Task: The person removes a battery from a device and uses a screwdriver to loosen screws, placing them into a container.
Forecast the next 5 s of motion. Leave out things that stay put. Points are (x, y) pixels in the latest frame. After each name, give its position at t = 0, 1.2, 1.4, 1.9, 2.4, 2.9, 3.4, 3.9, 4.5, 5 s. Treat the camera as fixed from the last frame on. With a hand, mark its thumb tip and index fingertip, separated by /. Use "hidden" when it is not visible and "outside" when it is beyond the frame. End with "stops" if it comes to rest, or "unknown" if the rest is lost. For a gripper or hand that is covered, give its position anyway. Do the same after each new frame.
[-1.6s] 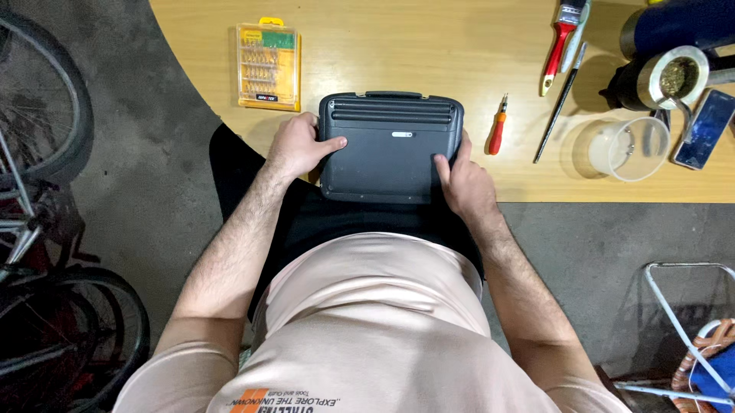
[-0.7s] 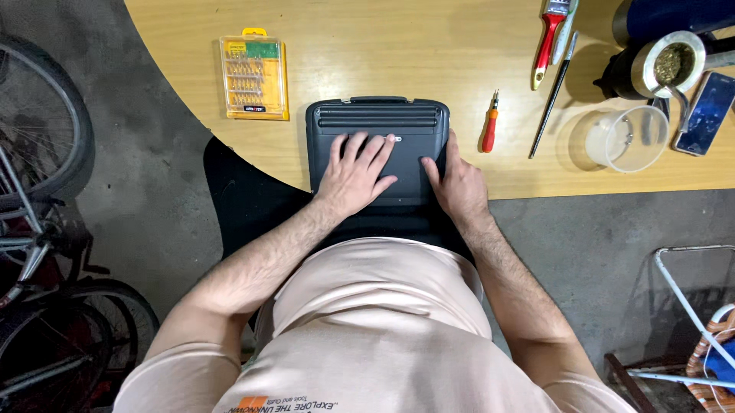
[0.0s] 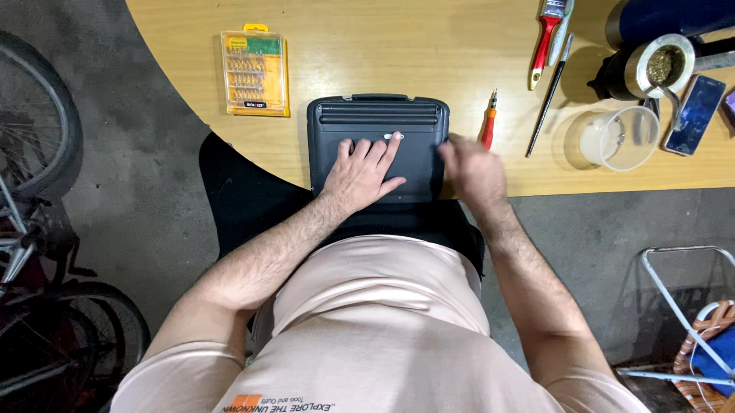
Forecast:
long black battery: (378, 114) (378, 114) (378, 114) (382, 107) (378, 141) (380, 165) (162, 70) (174, 16) (178, 44) (178, 44)
red and orange screwdriver: (489, 122) (411, 150) (411, 151) (414, 153) (431, 171) (420, 174) (420, 156) (414, 183) (410, 182) (432, 165)
yellow screwdriver bit case: (255, 72) (255, 72) (255, 72) (255, 72) (255, 72) (255, 72) (255, 72) (255, 72) (227, 52) (225, 52)
left hand: (404, 181)/(399, 136) (400, 180)/(398, 137) (398, 181)/(397, 137) (383, 119)/(377, 103) (362, 141)/(378, 143) (366, 207)/(352, 174) (197, 112)/(154, 89) (198, 52)/(149, 29) (255, 91)/(214, 53) (327, 161)/(304, 131)
right hand: (439, 148)/(450, 139) (409, 154)/(410, 152) (408, 156)/(409, 151) (412, 157)/(415, 144) (424, 156)/(428, 145) (433, 135)/(419, 154) (408, 150)/(400, 156) (397, 185)/(400, 192) (392, 185)/(395, 183) (418, 163)/(413, 161)

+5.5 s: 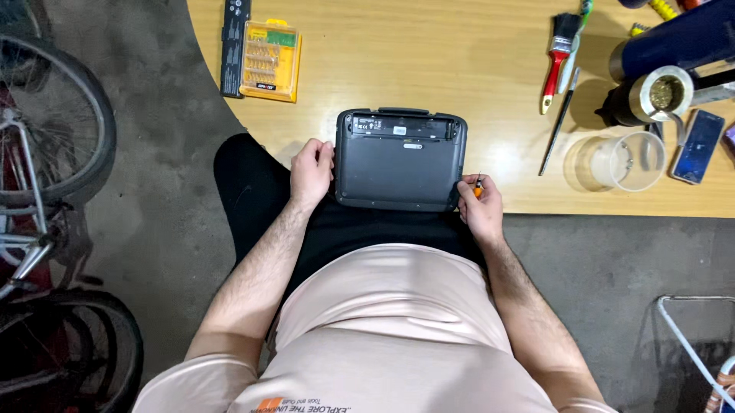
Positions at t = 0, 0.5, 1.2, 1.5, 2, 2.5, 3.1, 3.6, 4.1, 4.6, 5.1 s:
red and orange screwdriver: (477, 190) (481, 193) (479, 194) (478, 196) (474, 197) (480, 194) (479, 197) (478, 192) (471, 191) (465, 166) (461, 138)
left hand: (328, 143)/(332, 157) (335, 148)/(334, 142) (348, 124)/(343, 122) (337, 126)/(333, 120) (446, 220)/(463, 174) (436, 201)/(454, 156) (414, 214)/(418, 176) (437, 197)/(444, 185) (403, 175)/(408, 155) (410, 180)/(416, 142) (417, 179)/(422, 133)
right hand: (460, 182)/(464, 179) (466, 185)/(466, 184) (465, 186)/(464, 185) (465, 185)/(463, 189) (464, 186)/(462, 186) (469, 188)/(466, 185) (469, 188)/(464, 189) (474, 194)/(471, 183) (469, 194)/(465, 183) (463, 173)/(453, 153) (448, 139)/(462, 129)

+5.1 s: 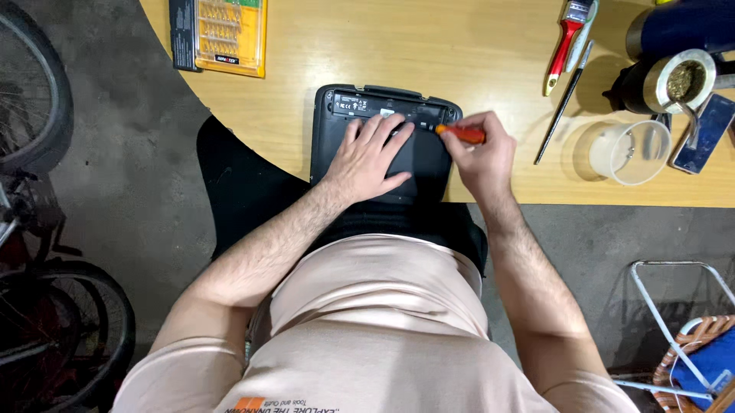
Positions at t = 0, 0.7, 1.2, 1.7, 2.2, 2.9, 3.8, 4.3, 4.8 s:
red and orange screwdriver: (456, 132) (441, 109) (441, 109) (436, 107) (431, 104) hidden hidden (433, 111) (442, 112)
right hand: (442, 132)/(458, 121) (444, 113)/(442, 111) (445, 112)/(441, 112) (425, 100)/(441, 96) (421, 106)/(434, 90) (430, 111)/(426, 96) (435, 104)/(443, 91) (433, 113)/(421, 98) (446, 118)/(439, 98)

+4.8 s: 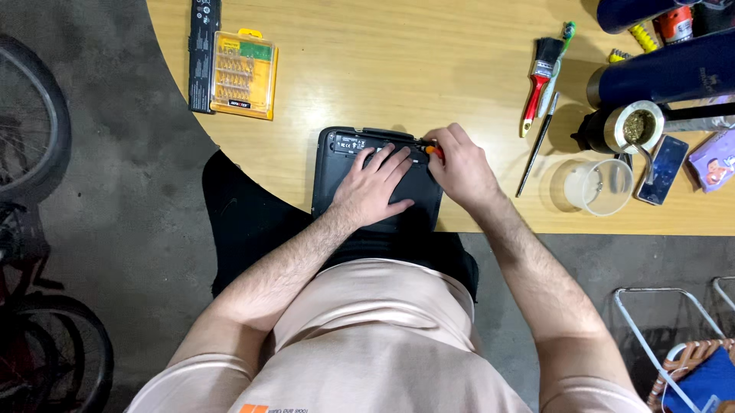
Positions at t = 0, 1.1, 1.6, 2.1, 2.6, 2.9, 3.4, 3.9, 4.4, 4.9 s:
red and orange screwdriver: (432, 150) (438, 169) (417, 184) (448, 197) (508, 209) (493, 211) (467, 206) (467, 204) (495, 211) (500, 220)
clear round plastic container: (598, 186) (598, 186) (598, 186) (598, 186) (598, 186) (595, 184) (521, 179) (488, 167) stops
tiny metal screw: hidden (411, 150) (404, 163) (444, 163) (499, 174) (502, 177) (455, 171) (458, 175) (489, 180) hidden
left hand: (410, 203)/(410, 160) (408, 190)/(403, 162) (413, 186)/(415, 186) (444, 185)/(445, 190) (495, 195)/(494, 199) (499, 198)/(497, 203) (455, 193)/(454, 198) (456, 200)/(454, 205) (489, 183)/(492, 172) (500, 177)/(512, 173)
right hand: (436, 155)/(429, 138) (437, 171)/(441, 159) (418, 190)/(427, 180) (452, 210)/(453, 202) (536, 215)/(550, 210) (568, 209)/(580, 204) (513, 211)/(520, 207) (467, 211)/(479, 200) (490, 213)/(496, 202) (495, 221)/(502, 212)

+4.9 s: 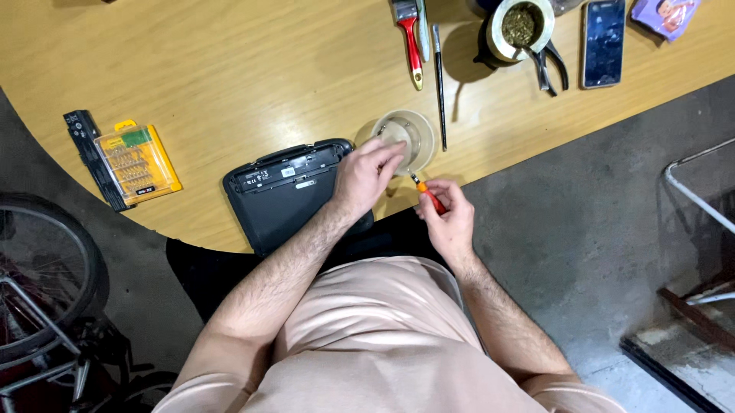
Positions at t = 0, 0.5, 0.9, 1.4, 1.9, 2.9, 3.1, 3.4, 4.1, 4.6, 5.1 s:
red and orange screwdriver: (427, 193) (384, 205) (339, 208) (287, 186) (269, 179) (253, 177) (250, 176) (244, 176) hidden hidden (274, 171)
left hand: (399, 155)/(408, 147) (333, 209)/(321, 215) (297, 227)/(277, 229) (294, 225)/(257, 196) stops
right hand: (423, 196)/(426, 183) (380, 207)/(380, 194) (331, 211)/(330, 201) (278, 191)/(276, 181) (259, 183)/(261, 176) (253, 186)/(247, 172) (245, 178)/(259, 164) (236, 190)/(241, 166) (222, 184)/(234, 166) (245, 179)/(232, 176) (275, 175)/(267, 167)

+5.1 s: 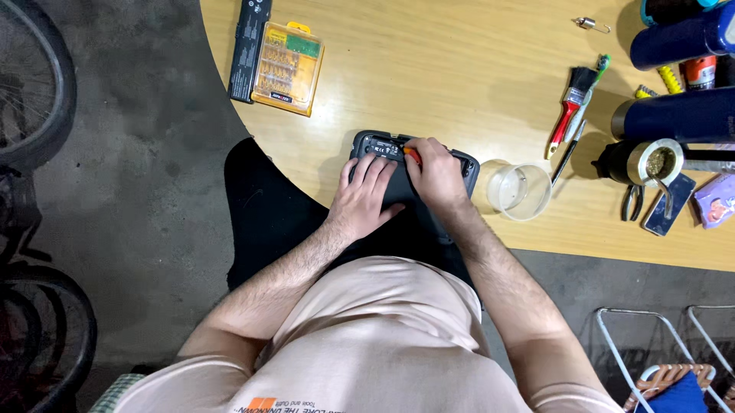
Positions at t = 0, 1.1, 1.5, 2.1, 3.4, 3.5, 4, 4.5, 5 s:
red and orange screwdriver: (410, 153) (413, 163) (412, 164) (433, 187) (474, 255) (475, 252) (471, 222) (460, 179) (452, 172)
left hand: (402, 209)/(394, 163) (399, 208)/(395, 163) (399, 209)/(395, 163) (399, 191)/(393, 162) (499, 214)/(497, 215) (474, 225)/(462, 225) (432, 224)/(417, 225) (430, 222)/(437, 178) (430, 221)/(437, 177)
right hand: (407, 156)/(407, 145) (407, 160)/(405, 151) (406, 161)/(404, 151) (426, 185)/(426, 178) (465, 252)/(470, 245) (469, 250)/(473, 243) (461, 219)/(466, 212) (450, 177)/(452, 169) (451, 172)/(450, 171)

